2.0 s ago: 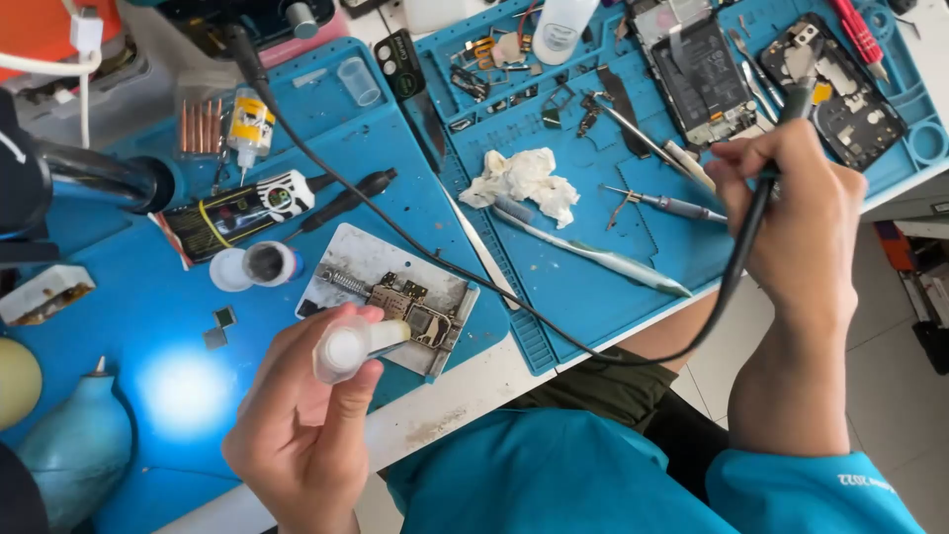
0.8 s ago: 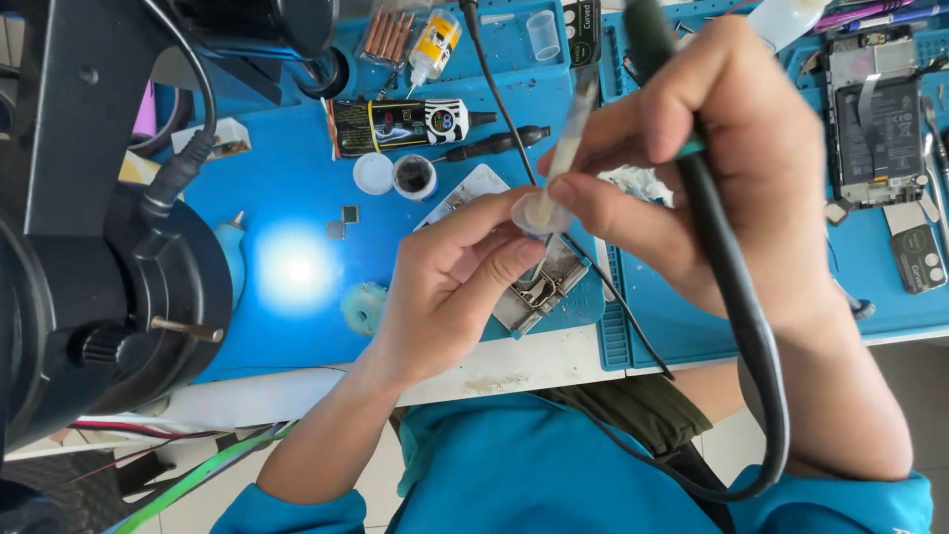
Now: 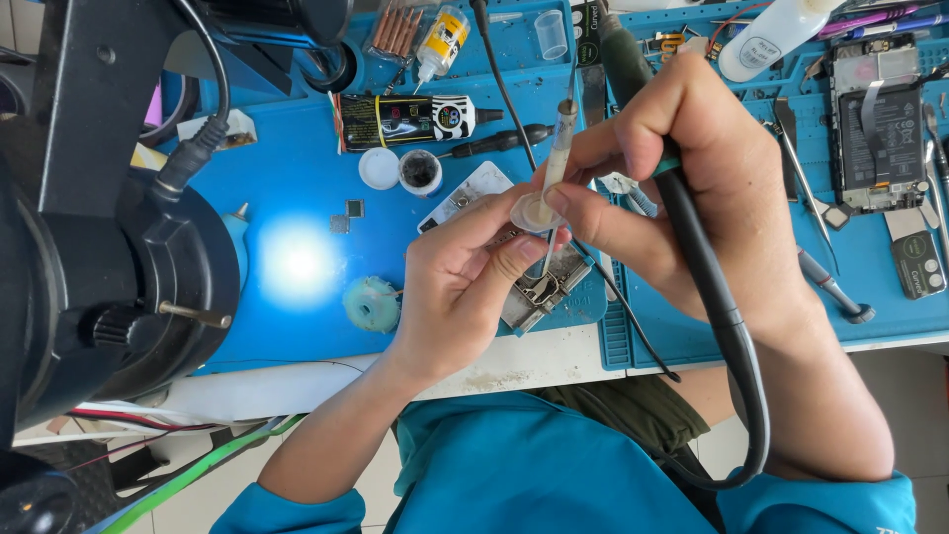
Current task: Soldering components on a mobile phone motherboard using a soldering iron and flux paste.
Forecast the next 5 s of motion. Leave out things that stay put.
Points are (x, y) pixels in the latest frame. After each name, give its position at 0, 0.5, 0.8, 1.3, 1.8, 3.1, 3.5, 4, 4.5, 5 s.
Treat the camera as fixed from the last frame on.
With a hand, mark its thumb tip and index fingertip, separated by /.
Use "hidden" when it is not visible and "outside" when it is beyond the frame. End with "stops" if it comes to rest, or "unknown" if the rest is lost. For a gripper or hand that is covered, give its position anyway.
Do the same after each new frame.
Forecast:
soldering iron with dark green grip: (663, 160) (684, 201) (724, 237) (791, 201) (929, 237) (862, 307) (894, 271) outside (859, 349) (887, 280)
flux syringe tube: (535, 217) (542, 241) (547, 261) (488, 255) (507, 274) (833, 219) (809, 200) stops
cream-handled craft knife: (558, 160) (577, 196) (613, 236) (688, 187) (836, 162) (773, 218) stops
small white solder paste jar: (420, 174) (420, 174) (420, 174) (420, 174) (420, 174) (420, 174) (416, 173) (469, 254) (495, 272) (422, 286)
left hand: (541, 244)/(557, 193) (546, 262)/(558, 211) (552, 277)/(570, 243) (481, 275)/(482, 229) (497, 301)/(469, 259) (407, 252)/(364, 204) (440, 192)/(394, 121) (501, 258)/(476, 211) (499, 293)/(491, 246) (453, 301)/(418, 240)
right hand: (552, 193)/(644, 170) (573, 226)/(669, 213) (595, 273)/(698, 261) (675, 207)/(778, 197) (839, 215)/(905, 232) (807, 241)/(824, 238) (812, 226)/(875, 260) (886, 286)/(931, 298) (830, 361)/(865, 344) (837, 258)/(827, 263)

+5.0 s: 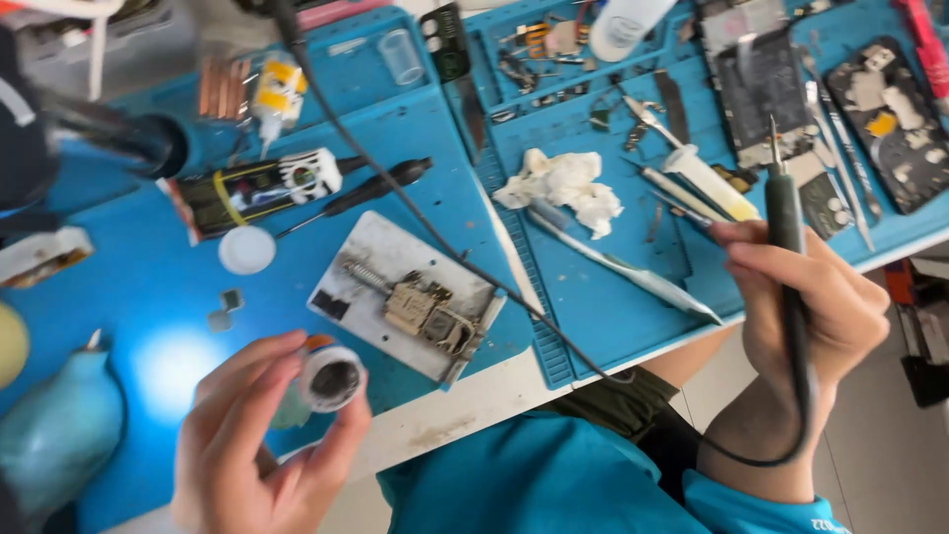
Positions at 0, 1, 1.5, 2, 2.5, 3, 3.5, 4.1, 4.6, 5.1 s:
soldering iron with dark green grip: (789, 267) (762, 122) (717, 145) (721, 243) (729, 442) (710, 365) (730, 333) (686, 417) (690, 329) (739, 314)
small white solder paste jar: (329, 374) (329, 365) (374, 346) (400, 335) (406, 342) (405, 343) (399, 338) (398, 339) (400, 331) (368, 331)
thin double-ended metal spatula: (670, 139) (670, 139) (702, 235) (740, 350) (595, 366) (566, 335) (593, 300) (567, 360) (538, 326) (617, 271)
left hand: (361, 390)/(287, 355) (367, 371)/(293, 343) (391, 360)/(338, 328) (408, 365)/(364, 340) (415, 378)/(364, 355) (411, 377)/(368, 357) (408, 370)/(363, 347) (405, 372)/(360, 346) (392, 365)/(371, 349) (372, 356)/(334, 332)
right hand: (739, 251)/(731, 256) (707, 115)/(741, 123) (684, 128)/(703, 117) (760, 323)/(765, 313) (604, 368)/(704, 434) (594, 338)/(692, 374) (626, 293)/(693, 287) (568, 367)/(636, 397) (562, 307)/(627, 328) (635, 262)/(673, 247)

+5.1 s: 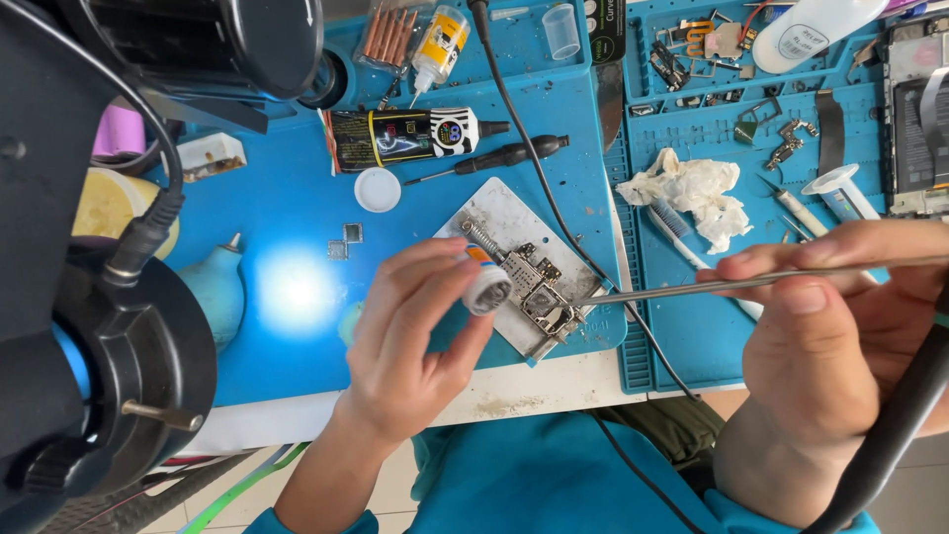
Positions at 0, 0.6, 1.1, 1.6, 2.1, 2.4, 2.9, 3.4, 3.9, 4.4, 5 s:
soldering iron with dark green grip: (931, 349) (870, 312) (847, 239) (700, 407) (661, 394) (644, 387) (647, 384) (644, 384) (647, 382) (660, 393) (833, 446)
small white solder paste jar: (485, 283) (397, 255) stops
thin double-ended metal spatula: (756, 282) (716, 292) (602, 272) (403, 313) (412, 309) (414, 309) (414, 314) (416, 318) (357, 347) (392, 261) (856, 92)
left hand: (492, 307)/(472, 273) (413, 267)/(351, 224) (580, 340)/(574, 297) (503, 321)/(479, 303) (506, 313)/(477, 301) (508, 312)/(480, 301) (509, 312)/(480, 301) (513, 315)/(485, 301) (469, 328)/(431, 311) (485, 335)/(463, 312) (756, 148)/(760, 171)
right hand: (803, 272)/(864, 262) (777, 284)/(877, 316) (656, 261)/(815, 257) (664, 401)/(678, 382) (623, 396)/(639, 389) (622, 407)/(625, 396) (627, 409)/(629, 392) (625, 407)/(622, 395) (627, 404)/(621, 388) (629, 400)/(627, 391) (797, 423)/(836, 427)

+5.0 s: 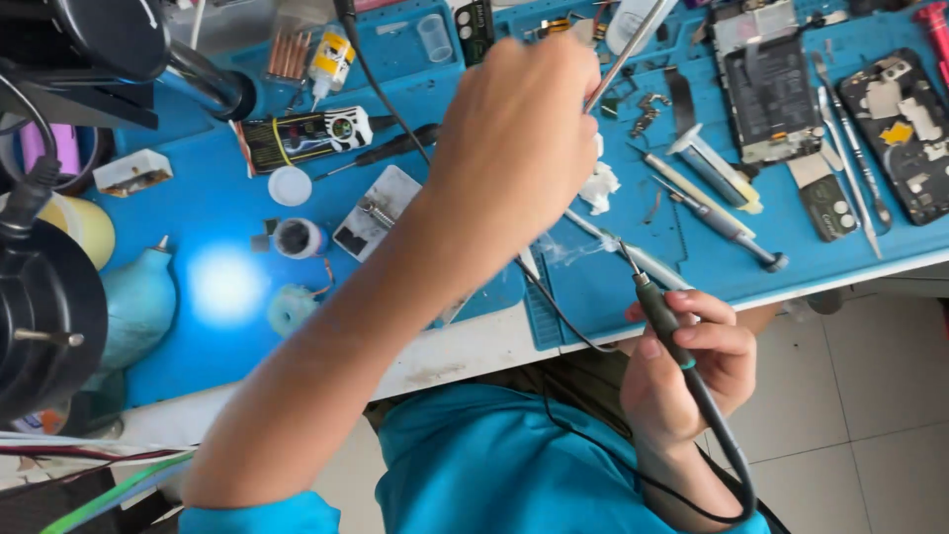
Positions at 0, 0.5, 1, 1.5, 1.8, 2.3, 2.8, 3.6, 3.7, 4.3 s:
soldering iron with dark green grip: (682, 356) (761, 393) (574, 298) (555, 286) (553, 287) (550, 288) stops
thin double-ended metal spatula: (626, 53) (644, 164) (609, 153) stops
left hand: (571, 110)/(562, 123) (597, 108)/(604, 125) (349, 295)/(335, 260) (329, 303)/(295, 277) (313, 311)/(303, 291) (337, 313)/(327, 306) (347, 301)/(341, 297) stops
right hand: (653, 342)/(684, 340) (730, 370)/(772, 377) (539, 301)/(550, 281) (522, 301)/(525, 279) (520, 301)/(525, 281) (519, 300)/(520, 282) (515, 301)/(517, 281) (518, 296)/(522, 281) (518, 300)/(522, 283) (515, 307)/(516, 287)

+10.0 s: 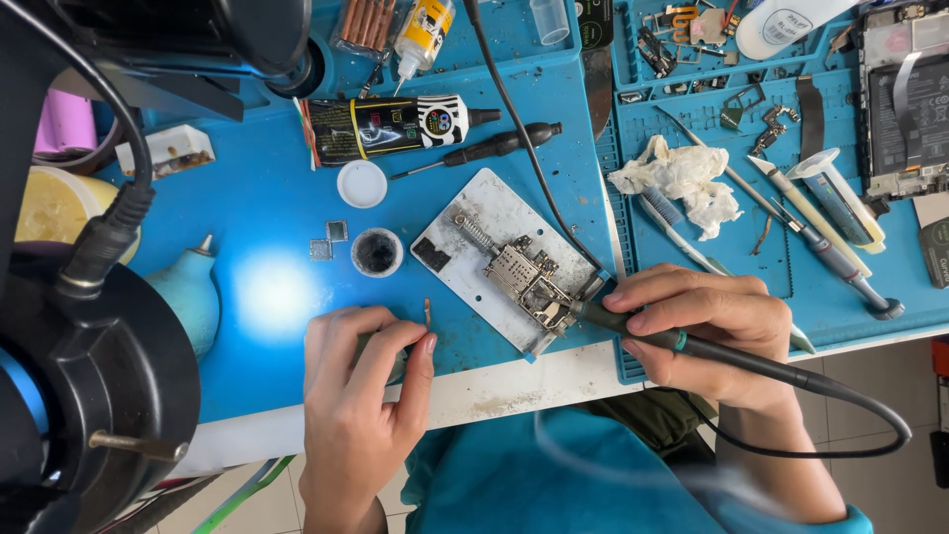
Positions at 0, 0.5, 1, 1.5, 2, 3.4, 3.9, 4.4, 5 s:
soldering iron with dark green grip: (673, 340) (674, 342) (678, 345) (681, 346) (686, 339) (732, 358) (717, 390) (778, 349) (640, 369)
left hand: (429, 339)/(425, 334) (429, 340)/(424, 332) (429, 339)/(425, 332) (431, 341)/(426, 331) (431, 339)/(426, 332) (432, 332)/(428, 328) (436, 333)/(430, 327) (440, 331)/(432, 324) (469, 283)/(512, 248)
right hand: (626, 346)/(635, 328) (631, 354)/(636, 335) (638, 355)/(639, 340) (639, 356)/(641, 341) (642, 348)/(648, 332) (699, 357)/(697, 348) (690, 392)/(675, 380) (751, 362)/(772, 338) (539, 376)/(612, 363)

